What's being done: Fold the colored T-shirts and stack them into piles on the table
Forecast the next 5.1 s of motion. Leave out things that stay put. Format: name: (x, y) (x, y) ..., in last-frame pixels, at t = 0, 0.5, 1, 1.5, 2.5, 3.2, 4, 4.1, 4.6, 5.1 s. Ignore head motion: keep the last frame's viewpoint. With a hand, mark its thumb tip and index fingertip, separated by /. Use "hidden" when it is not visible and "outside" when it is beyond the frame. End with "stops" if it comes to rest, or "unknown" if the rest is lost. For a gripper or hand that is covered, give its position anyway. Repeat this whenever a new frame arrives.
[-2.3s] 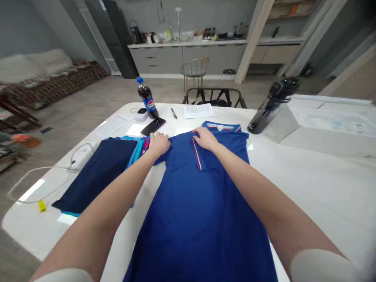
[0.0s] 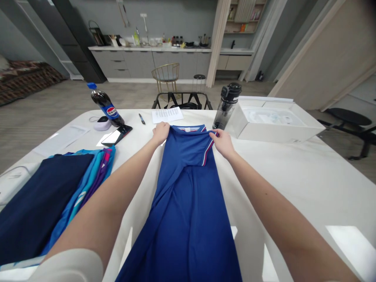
royal blue T-shirt with striped trim: (187, 197) (190, 198) (189, 209) (189, 215) (185, 232) (180, 269) (190, 256) (191, 256) (192, 260) (190, 219)
left hand: (167, 128)/(171, 130) (187, 148)/(183, 139) (185, 155)/(187, 148) (187, 171)/(186, 159) outside outside outside outside outside (159, 242)/(162, 230)
right hand: (209, 134)/(209, 133) (200, 144)/(201, 138) (195, 154)/(197, 145) (198, 158)/(197, 152) (160, 240)/(151, 237) (195, 258)/(190, 250) outside outside outside (227, 235)/(228, 231)

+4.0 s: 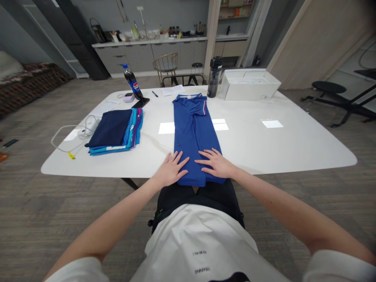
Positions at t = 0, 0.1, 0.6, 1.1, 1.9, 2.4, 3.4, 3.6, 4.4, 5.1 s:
royal blue T-shirt with striped trim: (194, 133) (195, 133) (195, 135) (194, 122) (194, 123) (194, 116) (192, 110) (193, 115) stops
left hand: (186, 171)/(189, 158) (182, 168)/(187, 158) (176, 171)/(184, 171) (180, 130)/(180, 130) (182, 122)/(178, 124) (180, 108)/(180, 110) (177, 90)/(176, 92) (178, 95)/(177, 96) (190, 100)/(190, 98) (194, 108)/(196, 106)
right hand: (203, 170)/(196, 162) (207, 169)/(199, 163) (224, 166)/(218, 168) (213, 128)/(214, 130) (209, 121)/(213, 125) (211, 109)/(213, 112) (203, 85)/(202, 89) (204, 95)/(205, 97) (192, 98)/(192, 97) (194, 107)/(192, 103)

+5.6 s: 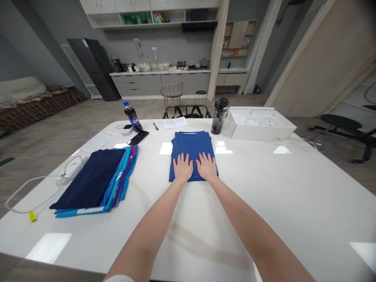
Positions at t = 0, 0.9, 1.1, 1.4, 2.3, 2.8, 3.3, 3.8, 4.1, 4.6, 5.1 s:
royal blue T-shirt with striped trim: (193, 154) (194, 161) (195, 171) (197, 192) (206, 195) (277, 194) (297, 189) (294, 183) stops
navy T-shirt with patterned shoulders: (94, 177) (94, 177) (94, 177) (94, 177) (94, 177) (94, 177) (94, 177) (94, 177) (94, 177) (88, 179) (152, 174)
left hand: (192, 161)/(189, 153) (173, 182)/(178, 181) (171, 197)/(177, 198) (172, 232)/(176, 234) (196, 179)/(193, 167) (267, 191)/(261, 177) (275, 204)/(276, 195) (199, 181)/(203, 178) (123, 165)/(125, 159) (98, 161)/(101, 162) (187, 185)/(189, 188)
right hand: (198, 160)/(200, 153) (220, 179)/(217, 177) (224, 192)/(220, 191) (233, 227)/(228, 223) (221, 168)/(223, 169) (286, 168)/(290, 170) (302, 165)/(311, 158) (217, 175)/(216, 176) (181, 177)/(181, 179) (175, 175)/(179, 176) (201, 164)/(203, 166)

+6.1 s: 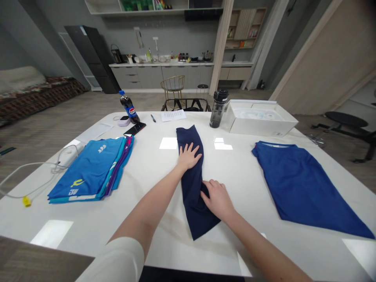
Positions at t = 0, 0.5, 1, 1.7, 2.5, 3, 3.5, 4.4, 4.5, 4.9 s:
navy T-shirt with patterned shoulders: (195, 180) (191, 188) (187, 193) (188, 191) (191, 190) (184, 187) (187, 187) (193, 167) (193, 167) (191, 162)
left hand: (201, 155)/(199, 146) (199, 159)/(201, 159) unknown
right hand: (203, 191)/(202, 183) (205, 203)/(207, 209) (201, 187)/(202, 188) (194, 180)/(196, 179) (182, 143)/(183, 142) (177, 142)/(177, 144) unknown

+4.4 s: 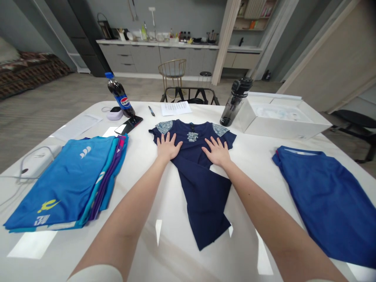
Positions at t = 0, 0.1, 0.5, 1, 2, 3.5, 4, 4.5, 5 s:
navy T-shirt with patterned shoulders: (200, 174) (200, 173) (200, 172) (199, 175) (186, 198) (194, 213) (191, 195) (190, 189) (189, 193)
left hand: (182, 142)/(175, 135) (182, 141)/(175, 134) (199, 163)/(204, 158) (212, 194)/(225, 179) (159, 255)/(158, 244) (216, 264)/(215, 258) (238, 191)/(236, 185) (229, 163)/(228, 163) (189, 155)/(191, 155)

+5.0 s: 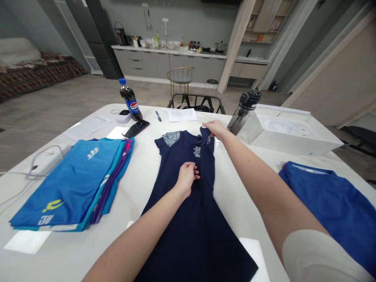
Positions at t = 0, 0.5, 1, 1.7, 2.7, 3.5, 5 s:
navy T-shirt with patterned shoulders: (191, 204) (186, 214) (182, 216) (183, 234) (185, 207) (180, 196) (187, 216)
left hand: (194, 163)/(195, 165) (200, 188)/(206, 181) (206, 216)/(220, 211) (186, 219)/(193, 221) (192, 143)/(186, 139) (165, 141)/(159, 139) (181, 199)/(183, 187)
right hand: (201, 125)/(204, 127) (205, 151)/(204, 149) (224, 201)/(225, 205) outside (213, 144)/(214, 140) (188, 134)/(184, 129) (204, 179)/(198, 172)

